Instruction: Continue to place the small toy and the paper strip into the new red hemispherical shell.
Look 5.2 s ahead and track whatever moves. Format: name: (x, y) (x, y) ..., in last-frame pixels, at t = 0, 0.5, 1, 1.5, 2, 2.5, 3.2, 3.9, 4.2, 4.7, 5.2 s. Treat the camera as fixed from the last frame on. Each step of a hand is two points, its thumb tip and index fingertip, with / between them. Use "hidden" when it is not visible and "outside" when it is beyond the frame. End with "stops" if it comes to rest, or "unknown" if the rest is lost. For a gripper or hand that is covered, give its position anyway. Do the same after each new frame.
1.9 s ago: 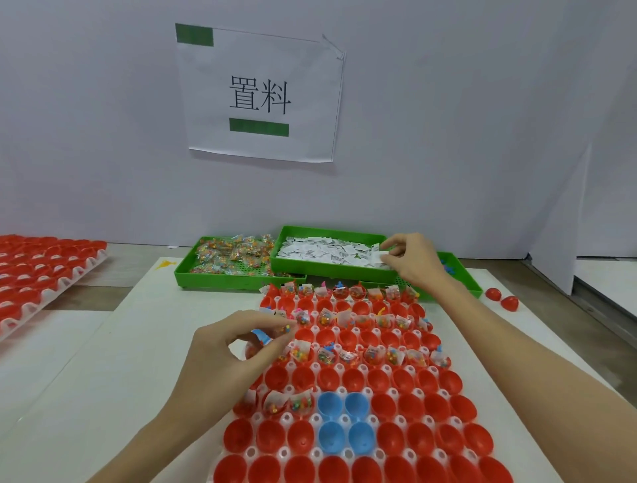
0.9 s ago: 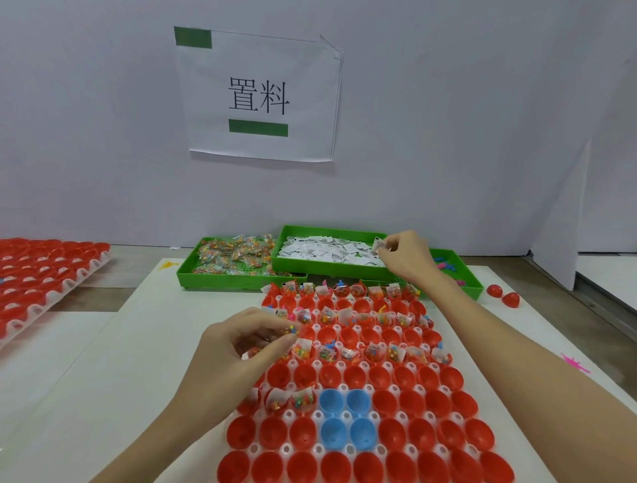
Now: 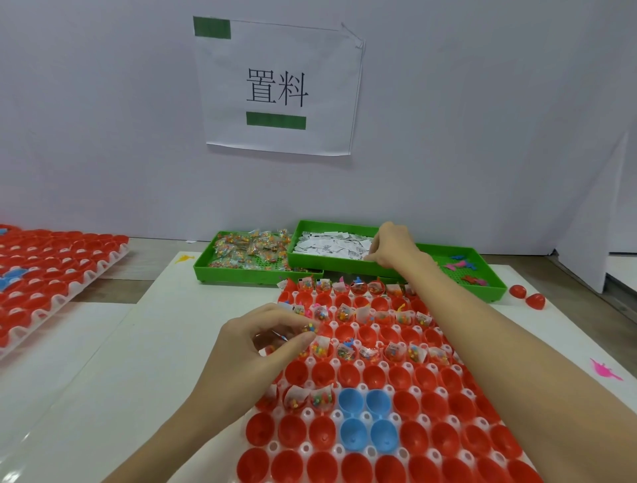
clear packet of colorful beads: (310, 327) (308, 326) (309, 327) (308, 326) (307, 327) (317, 338) (307, 336) (308, 340) (308, 336) (324, 346) (335, 361)
white paper strip: hidden hidden hidden (381, 247) (344, 272) (319, 337) (305, 336) (307, 340) (305, 336) (322, 343) (335, 360)
small pink toy: hidden hidden hidden hidden hidden hidden hidden (422, 259) (425, 261) (380, 296) (335, 352)
left hand: (309, 336)/(317, 326) (308, 336)/(316, 325) (308, 337)/(317, 327) (306, 336)/(314, 326) (307, 333)/(305, 325) (323, 350)/(314, 316) (309, 344)/(317, 330) (309, 346)/(320, 335) (308, 346)/(316, 330) (328, 355)/(329, 320) (339, 373)/(337, 315)
right hand: (363, 257)/(375, 251) (363, 255)/(381, 253) (370, 255)/(380, 253) (376, 245)/(381, 246) (352, 268)/(346, 264) (331, 332)/(320, 326) (432, 266)/(420, 245) (419, 264)/(419, 258) (430, 259)/(430, 255) (384, 304)/(379, 293) (346, 358)/(336, 350)

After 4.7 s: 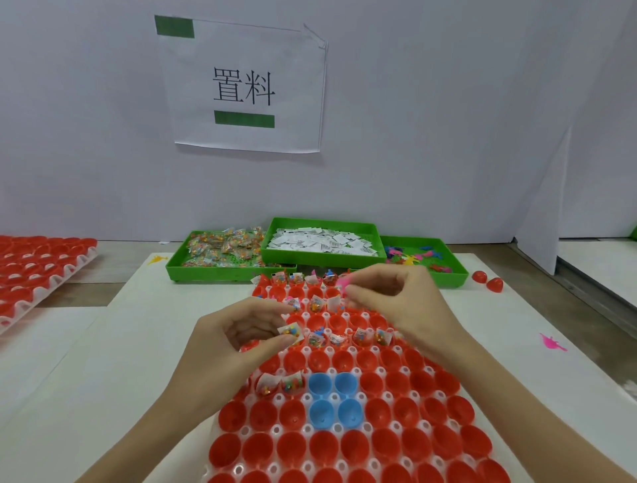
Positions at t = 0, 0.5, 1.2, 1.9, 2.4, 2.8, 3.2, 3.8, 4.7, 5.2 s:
clear packet of colorful beads: (291, 333) (302, 346) (319, 379) stops
white paper strip: (289, 330) (301, 345) (315, 371) (318, 381) (323, 383) (325, 381) hidden hidden hidden hidden
small pink toy: (344, 284) (301, 338) (313, 363) hidden hidden hidden hidden hidden hidden hidden
clear packet of colorful beads: hidden hidden hidden hidden hidden hidden hidden hidden (245, 258) (300, 315)
left hand: (294, 341)/(295, 308) (305, 356)/(302, 303) (316, 380)/(316, 356) (309, 387)/(317, 378) (321, 379)/(324, 386) (324, 396)/(328, 392) (283, 293)/(288, 295) (235, 270)/(244, 267) (245, 262)/(247, 258) (304, 327)/(306, 306)
right hand: (348, 292)/(343, 281) (312, 343)/(302, 336) (317, 378)/(317, 358) (327, 378)/(322, 374) (329, 368)/(322, 372) (329, 366)/(319, 371) (352, 311)/(342, 318) (373, 291)/(363, 297) (384, 288)/(373, 291) (389, 261)/(376, 255)

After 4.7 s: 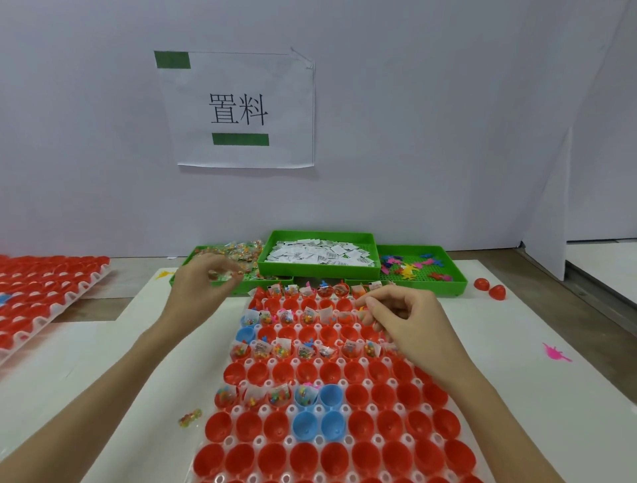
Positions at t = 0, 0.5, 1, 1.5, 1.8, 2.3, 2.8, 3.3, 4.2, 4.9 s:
clear packet of colorful beads: (239, 272) (285, 329) (274, 319) (279, 321) (278, 324) (290, 329) (291, 340) (286, 335) (293, 341) (310, 347)
white paper strip: hidden hidden hidden (355, 253) (341, 252) (287, 325) (286, 336) (283, 331) (290, 338) (309, 344)
left hand: (239, 276)/(241, 273) (284, 340)/(286, 320) (266, 324)/(273, 311) (271, 326)/(277, 311) (272, 330)/(273, 320) (283, 340)/(280, 328) (286, 348)/(281, 335) (280, 347)/(278, 333) (284, 347)/(282, 336) (300, 360)/(296, 344)
right hand: (370, 300)/(358, 303) (377, 272)/(364, 267) (362, 262)/(360, 260) (355, 253)/(356, 252) (342, 254)/(344, 251) (296, 332)/(292, 328) (353, 284)/(345, 283) (398, 269)/(394, 259) (328, 297)/(322, 286) (310, 355)/(305, 344)

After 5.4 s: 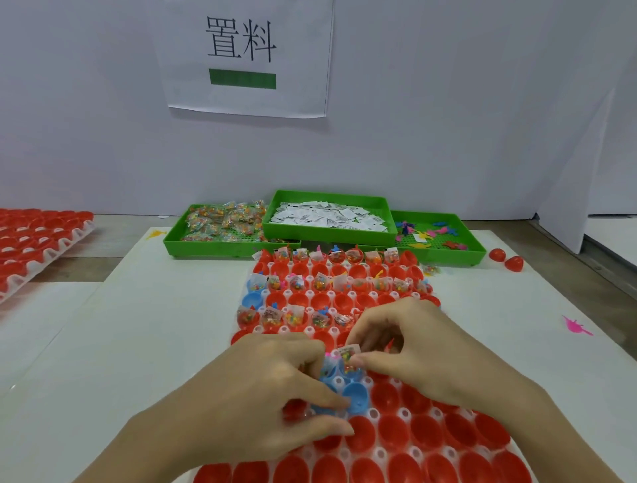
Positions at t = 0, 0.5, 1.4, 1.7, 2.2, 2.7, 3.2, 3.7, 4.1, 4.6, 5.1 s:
bead packet with paper strip and yellow toy: (430, 270) (430, 270) (430, 270) (426, 269) (423, 266) (416, 245) (407, 251) (413, 247) (411, 249) (408, 255) (410, 257)
right hand: (348, 359)/(349, 352) (349, 366)/(340, 355) (441, 252)/(429, 246) (425, 274)/(425, 263) (424, 268)/(423, 265) (417, 250)/(418, 244) (409, 255)/(411, 249) (409, 255)/(414, 248) (414, 259)/(415, 246) (413, 260)/(415, 253) (414, 258)/(409, 249)

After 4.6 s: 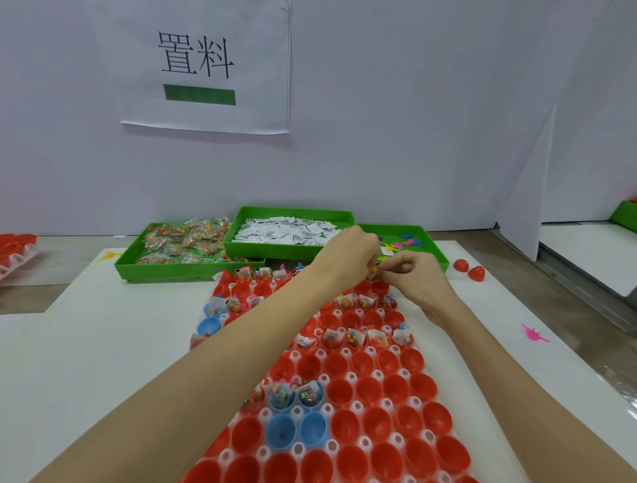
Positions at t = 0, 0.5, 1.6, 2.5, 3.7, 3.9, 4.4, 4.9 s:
clear packet of colorful beads: hidden hidden hidden hidden (241, 269) (241, 294) (223, 303) (225, 303)
left hand: (365, 265)/(370, 264) (367, 264)/(368, 265) (368, 261)/(374, 267) (211, 254)/(203, 247) (233, 281)/(240, 267) (235, 306)/(242, 287) (219, 309)/(223, 297) (224, 310)/(224, 300)
right hand: (378, 275)/(380, 268) (379, 273)/(374, 265) (378, 268)/(372, 262) (388, 251)/(374, 248) (374, 252)/(357, 244) (346, 235)/(334, 226) (323, 246)/(327, 241) (327, 229)/(328, 230)

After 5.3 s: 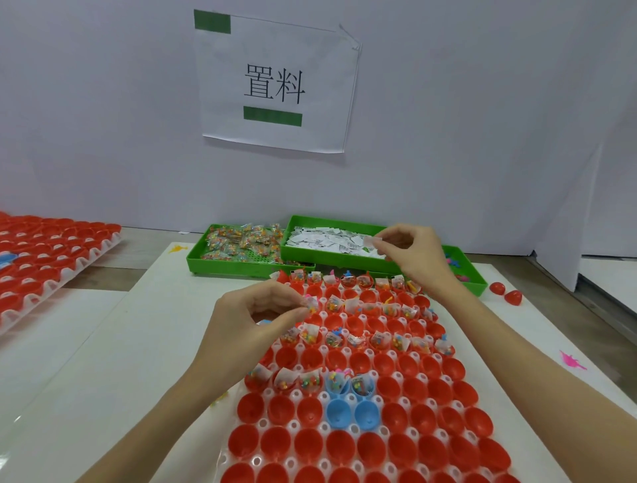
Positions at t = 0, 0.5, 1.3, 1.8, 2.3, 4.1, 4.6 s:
clear packet of colorful beads: (307, 306) (342, 330) (329, 322) (325, 320) (334, 324) (386, 387) (386, 383)
white paper strip: (368, 241) (345, 332) (329, 318) (325, 317) (334, 322) (386, 382) (386, 380)
small dark purple toy: hidden hidden hidden (413, 256) (424, 245) hidden hidden
left hand: (307, 314)/(306, 304) (334, 335)/(339, 325) (327, 328)/(331, 318) (322, 326)/(327, 315) (331, 331)/(336, 316) unknown
right hand: (370, 239)/(375, 241) (349, 324)/(343, 313) (440, 261)/(431, 256) (420, 262)/(411, 254) (424, 250)/(422, 245) (381, 387)/(382, 377) (377, 381)/(383, 368)

